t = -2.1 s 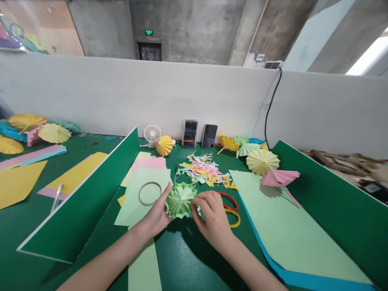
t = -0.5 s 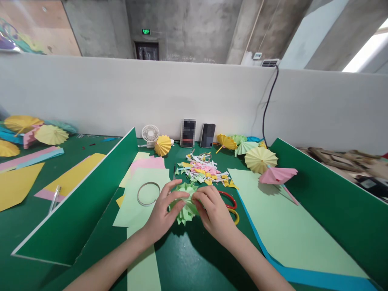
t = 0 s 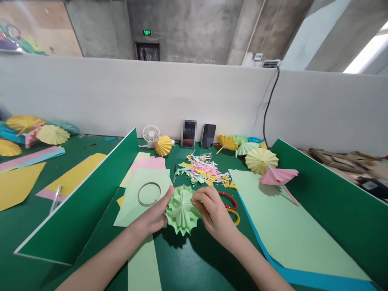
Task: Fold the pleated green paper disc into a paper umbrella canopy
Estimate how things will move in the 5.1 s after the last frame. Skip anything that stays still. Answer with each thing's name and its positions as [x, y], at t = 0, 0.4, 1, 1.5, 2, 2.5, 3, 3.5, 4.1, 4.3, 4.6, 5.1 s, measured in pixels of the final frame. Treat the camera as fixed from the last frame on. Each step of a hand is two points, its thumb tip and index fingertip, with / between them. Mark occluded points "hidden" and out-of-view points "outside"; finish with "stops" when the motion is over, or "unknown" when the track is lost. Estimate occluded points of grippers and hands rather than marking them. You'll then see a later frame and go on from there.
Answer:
pleated green paper canopy: [182, 209] [181, 207] [180, 205] [178, 198] [166, 184] [179, 194] [176, 199] [167, 187] [164, 183] [164, 183] [164, 184] [168, 187]
thin dark stick tool: [175, 172] [175, 172] [175, 172] [175, 172] [175, 172] [175, 172] [175, 172] hidden hidden hidden [180, 156] [189, 182]
left hand: [174, 184]/[185, 187] [180, 191]/[185, 190] [178, 188]/[184, 188] [172, 184]/[177, 180] [159, 176]/[161, 174] [176, 187]/[174, 176] [173, 185]/[179, 183] [159, 174]/[168, 173] [156, 172]/[161, 170] [156, 172]/[162, 170] [155, 172]/[162, 169] [161, 176]/[168, 176]
right hand: [198, 200]/[193, 204] [201, 200]/[194, 200] [198, 201]/[191, 201] [194, 201]/[191, 196] [211, 183]/[209, 184] [184, 209]/[186, 190] [182, 213]/[183, 193] [184, 183]/[177, 179] [173, 181]/[173, 184] [173, 177]/[171, 179] [188, 157]/[186, 157] [208, 175]/[207, 178]

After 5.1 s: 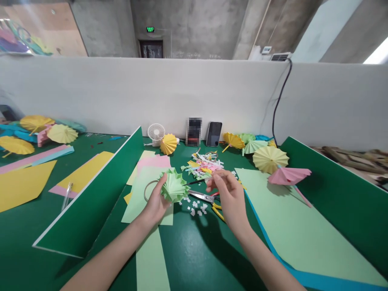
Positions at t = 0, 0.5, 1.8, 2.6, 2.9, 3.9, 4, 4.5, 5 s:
pleated green paper canopy: [174, 186] [177, 188] [181, 192] [183, 194] [181, 192] [182, 194] [183, 194] [184, 196] [187, 199]
thin dark stick tool: [198, 182] [197, 184] [203, 185] [205, 187] [220, 188] [216, 193] [216, 194] [201, 190] [208, 189]
left hand: [167, 174]/[174, 174] [171, 177]/[176, 176] [173, 179]/[179, 177] [175, 181]/[180, 179] [173, 180]/[180, 178] [177, 181]/[182, 178] [178, 182]/[182, 179] [182, 184]/[186, 178] [183, 186]/[188, 180]
right hand: [216, 175]/[214, 178] [211, 179]/[208, 182] [215, 174]/[211, 181] [214, 177]/[214, 184] [237, 173]/[230, 181] [212, 188]/[200, 183] [226, 179]/[212, 181] [207, 182]/[201, 189] [216, 174]/[210, 185]

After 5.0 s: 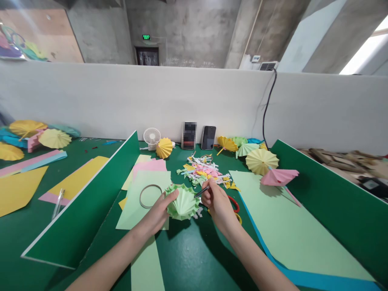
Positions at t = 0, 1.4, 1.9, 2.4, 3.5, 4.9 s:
pleated green paper canopy: [182, 202] [179, 204] [177, 201] [175, 196] [178, 199] [179, 200]
thin dark stick tool: [202, 192] hidden [190, 213] [194, 211] [196, 191] hidden
left hand: [178, 189]/[183, 183] [177, 187]/[182, 187] [174, 185]/[181, 184] [170, 182]/[178, 182] [175, 186]/[178, 180] [174, 185]/[180, 183]
right hand: [209, 176]/[204, 188] [199, 200]/[186, 199] [193, 201]/[186, 202] [195, 200]/[186, 198] [204, 178]/[201, 190] [200, 197]/[187, 195]

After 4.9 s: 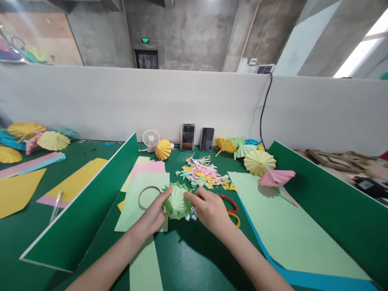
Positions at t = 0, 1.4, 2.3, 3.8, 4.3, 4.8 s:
pleated green paper canopy: [178, 201] [187, 200] [178, 199] [179, 199] [178, 201] [177, 196]
right hand: [199, 198]/[186, 196] [196, 188]/[191, 183] [217, 177]/[208, 186] [204, 188]/[196, 190] [198, 198]/[187, 200] [217, 179]/[206, 189]

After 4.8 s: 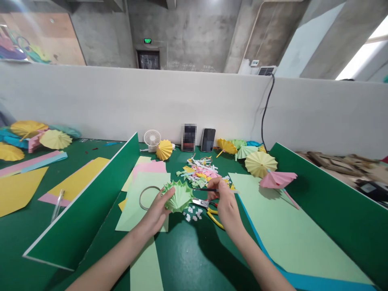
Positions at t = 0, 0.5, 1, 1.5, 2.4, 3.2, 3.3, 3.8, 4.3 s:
pleated green paper canopy: [178, 196] [181, 201] [184, 204] [183, 202] [179, 200] [177, 195] stops
thin dark stick tool: [207, 190] [200, 193] [202, 195] [202, 194] hidden [208, 194] [205, 194] [196, 197] [197, 196]
left hand: [174, 187]/[174, 182] [180, 192]/[181, 185] [182, 194]/[184, 186] [179, 192]/[182, 187] [177, 189]/[181, 187] [172, 185]/[175, 184] stops
right hand: [219, 180]/[207, 189] [207, 178]/[201, 191] [208, 177]/[204, 191] [209, 177]/[204, 190] [200, 199]/[191, 200] [223, 183]/[209, 189] [220, 180]/[208, 191] [206, 184]/[199, 196] [208, 183]/[200, 195]

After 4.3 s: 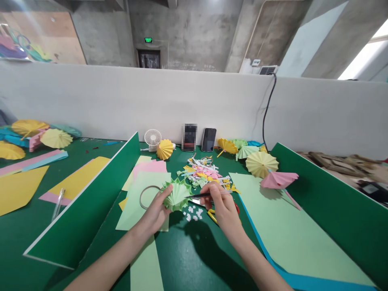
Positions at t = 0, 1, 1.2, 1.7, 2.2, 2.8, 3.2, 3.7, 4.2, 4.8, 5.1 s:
thin dark stick tool: [198, 196] [190, 216] [189, 219] [189, 219] [189, 221] [197, 213] [197, 213] [194, 213] [196, 213] [189, 213] [194, 205]
left hand: [173, 185]/[176, 183] [177, 189]/[180, 186] [178, 190]/[181, 189] [179, 190]/[182, 190] [178, 189]/[181, 188] [175, 186]/[176, 181] [177, 193]/[169, 182] [178, 195]/[169, 182] [178, 197]/[170, 182] [179, 196]/[169, 182] [176, 188]/[172, 181]
right hand: [209, 183]/[201, 195] [196, 203]/[185, 200] [195, 203]/[186, 204] [196, 204]/[185, 206] [196, 205]/[184, 204] [194, 201]/[187, 199] [187, 203]/[185, 207] [188, 203]/[185, 206] [189, 203]/[186, 205] [191, 205]/[186, 207] [205, 193]/[200, 191]

